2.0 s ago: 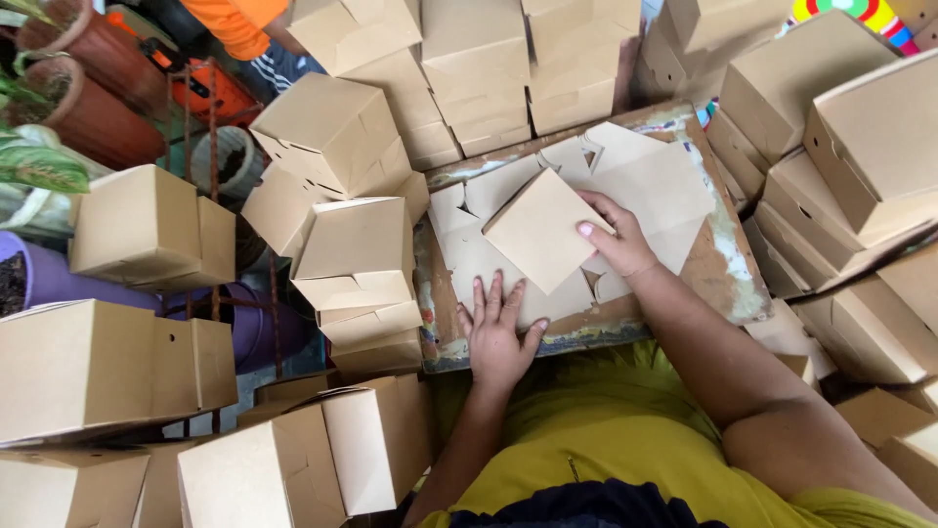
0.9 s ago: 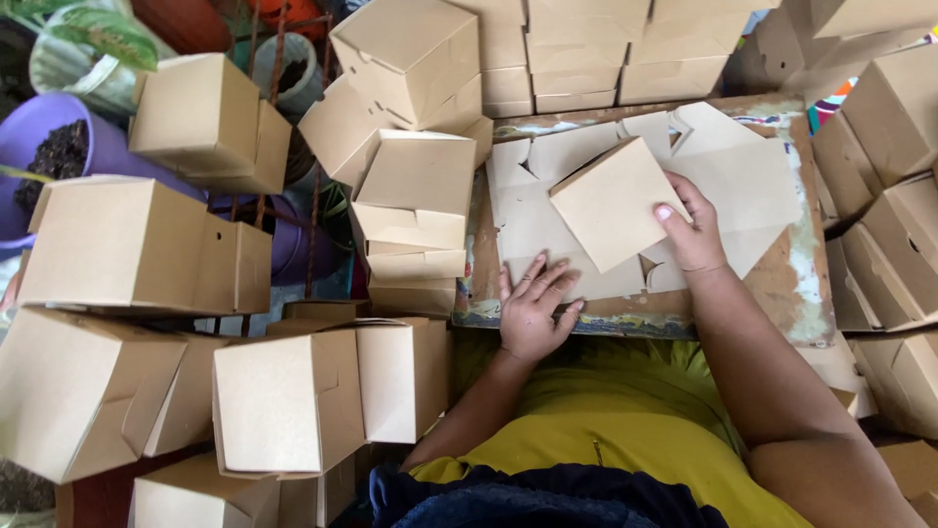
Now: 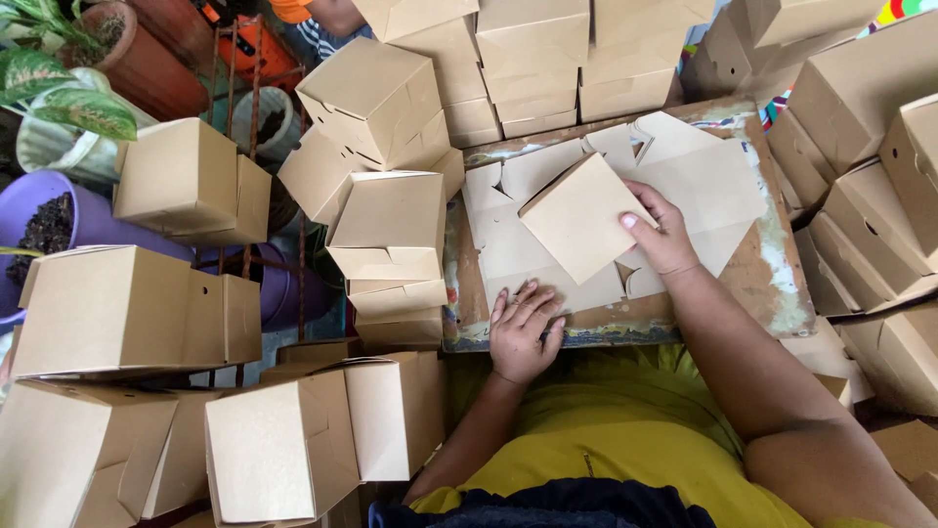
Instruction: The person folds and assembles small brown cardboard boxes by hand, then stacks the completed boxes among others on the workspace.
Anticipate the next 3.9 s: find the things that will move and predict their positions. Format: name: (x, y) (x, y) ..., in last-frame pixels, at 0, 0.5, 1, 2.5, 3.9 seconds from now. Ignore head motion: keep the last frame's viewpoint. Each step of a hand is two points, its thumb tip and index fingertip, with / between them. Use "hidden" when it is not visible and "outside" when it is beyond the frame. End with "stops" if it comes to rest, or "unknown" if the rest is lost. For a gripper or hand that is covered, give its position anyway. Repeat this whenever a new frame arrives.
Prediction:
left hand: (563, 316)/(561, 303) (563, 318)/(562, 307) (562, 320)/(563, 310) (559, 321)/(559, 313) (573, 319)/(532, 263)

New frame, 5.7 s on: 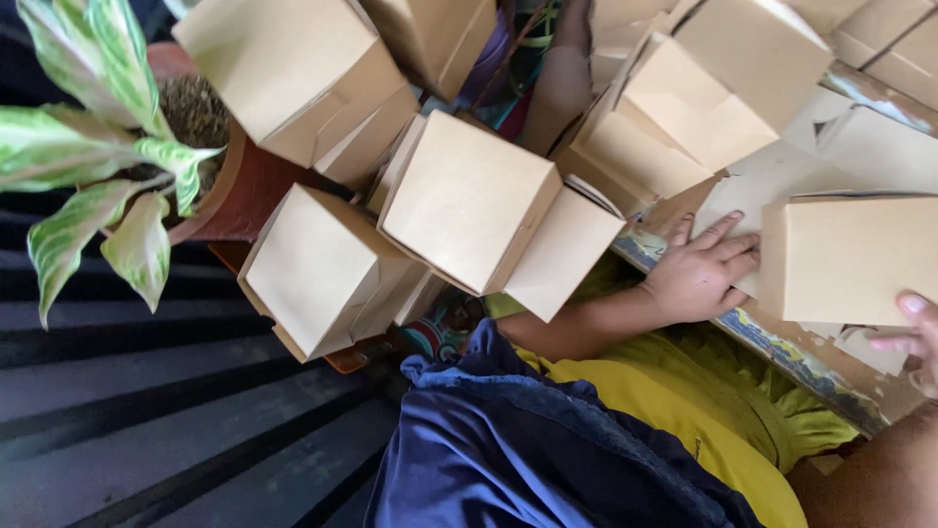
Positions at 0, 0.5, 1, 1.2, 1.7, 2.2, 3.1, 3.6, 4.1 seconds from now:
assembled brown cardboard box: (857, 260) (841, 254) (820, 247) (825, 239) (848, 224) (806, 215) (258, 252) (280, 244) (280, 244)
left hand: (747, 293)/(756, 260) (750, 314)/(763, 253) (751, 246)/(735, 180) (745, 244)/(740, 179) (761, 240)/(748, 183) (784, 257)/(764, 180) (638, 272)/(613, 214) (684, 237)/(668, 178) (730, 287)/(728, 236)

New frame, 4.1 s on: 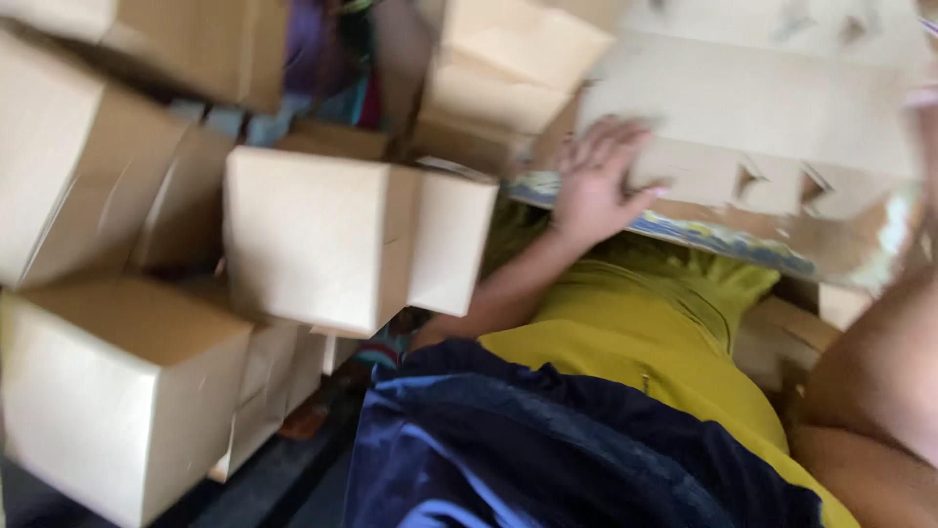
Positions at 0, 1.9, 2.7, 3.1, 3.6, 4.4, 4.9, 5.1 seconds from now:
foldable die-cut cardboard box blank: (762, 95) (762, 95) (762, 95) (762, 95) (762, 95) (770, 147) (797, 138) (795, 133)
left hand: (664, 188)/(647, 135) (629, 206)/(629, 145) (636, 208)/(629, 159) (635, 208)/(627, 155) (636, 206)/(626, 154) (634, 198)/(629, 152) (639, 137)/(626, 141) (639, 133)/(627, 145)
right hand: (882, 114)/(897, 88) (394, 406)/(471, 432) (693, 231)/(692, 170) (692, 230)/(695, 165) (705, 230)/(704, 168) (729, 183)/(730, 181) (794, 186)/(811, 148) (783, 211)/(795, 175)

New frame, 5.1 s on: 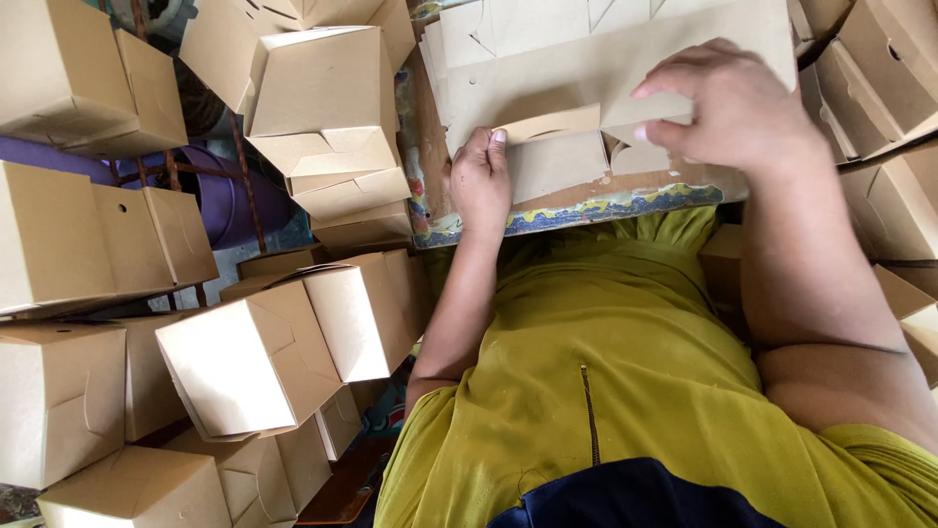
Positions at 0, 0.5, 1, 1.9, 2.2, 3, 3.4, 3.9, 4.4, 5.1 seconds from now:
foldable die-cut cardboard box blank: (608, 66) (598, 62) (603, 64) (606, 46) (595, 56) (553, 55) (538, 70) (569, 61) (547, 67) (530, 75)
left hand: (497, 134)/(499, 146) (500, 146)/(508, 145) (509, 148)/(514, 140) (501, 113)/(493, 115) (498, 121)/(488, 128) (537, 129)/(528, 109) (559, 112)/(544, 122) (558, 116)/(540, 127) (560, 127)/(537, 115) (476, 185)/(484, 177)
right hand: (639, 132)/(633, 97) (592, 119)/(588, 120) (599, 126)/(590, 123) (661, 130)/(643, 102) (638, 80)/(629, 82) (589, 122)/(583, 125) (665, 25)/(649, 11) (580, 95)/outside (589, 87)/(582, 72) (591, 82)/(584, 66)

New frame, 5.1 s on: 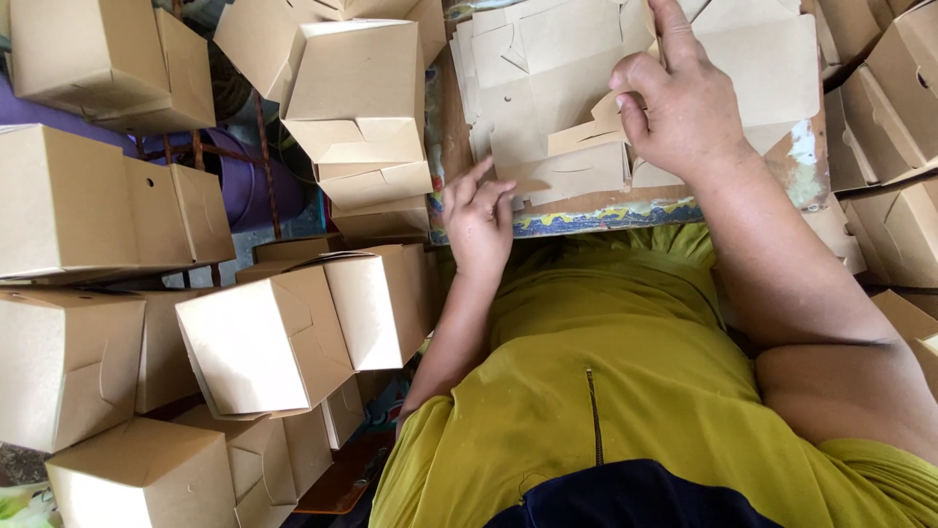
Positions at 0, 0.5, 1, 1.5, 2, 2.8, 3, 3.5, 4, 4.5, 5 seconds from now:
foldable die-cut cardboard box blank: (582, 88) (593, 80) (588, 74) (585, 70) (579, 67) (581, 68) (581, 71) (589, 71) (586, 75) (574, 78) (578, 78)
left hand: (504, 192)/(514, 184) (562, 141)/(560, 139) (583, 130)/(586, 123) (582, 125)/(584, 115) (582, 127)/(583, 121) (556, 145)/(562, 129) (536, 156)/(522, 117) (576, 155)/(538, 88) (546, 130)/(531, 81) (515, 129)/(530, 121) (522, 130)/(520, 87)
right hand: (630, 98)/(625, 82) (631, 98)/(627, 83) (627, 100)/(630, 82) (606, 107)/(611, 101) (598, 123)/(639, 74) (610, 131)/(619, 103) (608, 135)/(620, 110) (618, 92)/(647, 23) (620, 97)/(655, 38) (605, 111)/(637, 47) (601, 110)/(636, 44)

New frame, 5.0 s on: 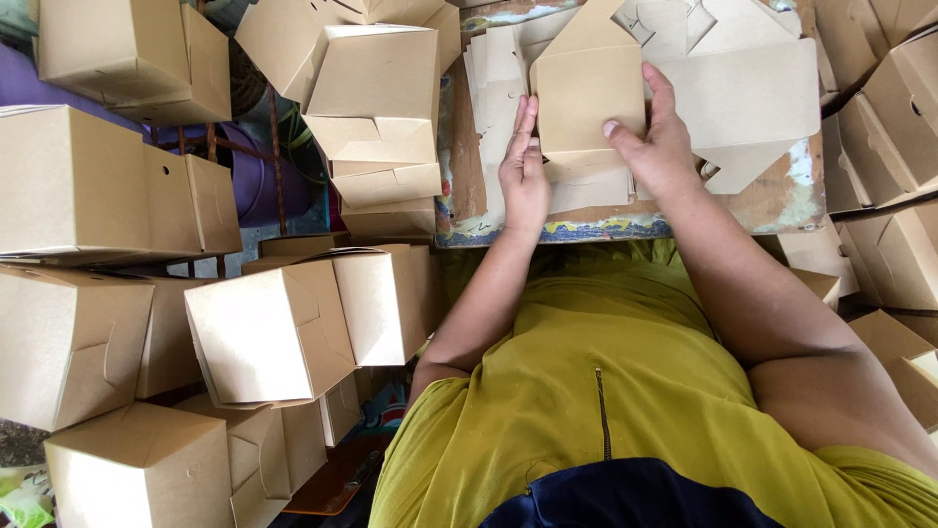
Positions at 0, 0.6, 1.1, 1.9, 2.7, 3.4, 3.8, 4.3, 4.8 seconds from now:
foldable die-cut cardboard box blank: (588, 95) (592, 101) (584, 120) (582, 143) (584, 160) (585, 158) (575, 162) (580, 162) (583, 167)
left hand: (531, 143)/(532, 102) (558, 172)/(525, 102) (550, 168)/(504, 112) (562, 179)/(522, 119) (547, 190)/(513, 148) (542, 169)/(530, 153) (560, 196)/(532, 144) (577, 203)/(531, 130) (572, 185)/(539, 150)
right hand: (609, 127)/(645, 66) (619, 131)/(653, 75) (605, 164)/(660, 72) (616, 163)/(613, 96) (651, 170)/(646, 123) (645, 139)/(644, 114) (625, 152)/(607, 117) (609, 150)/(596, 113) (600, 164)/(599, 152)

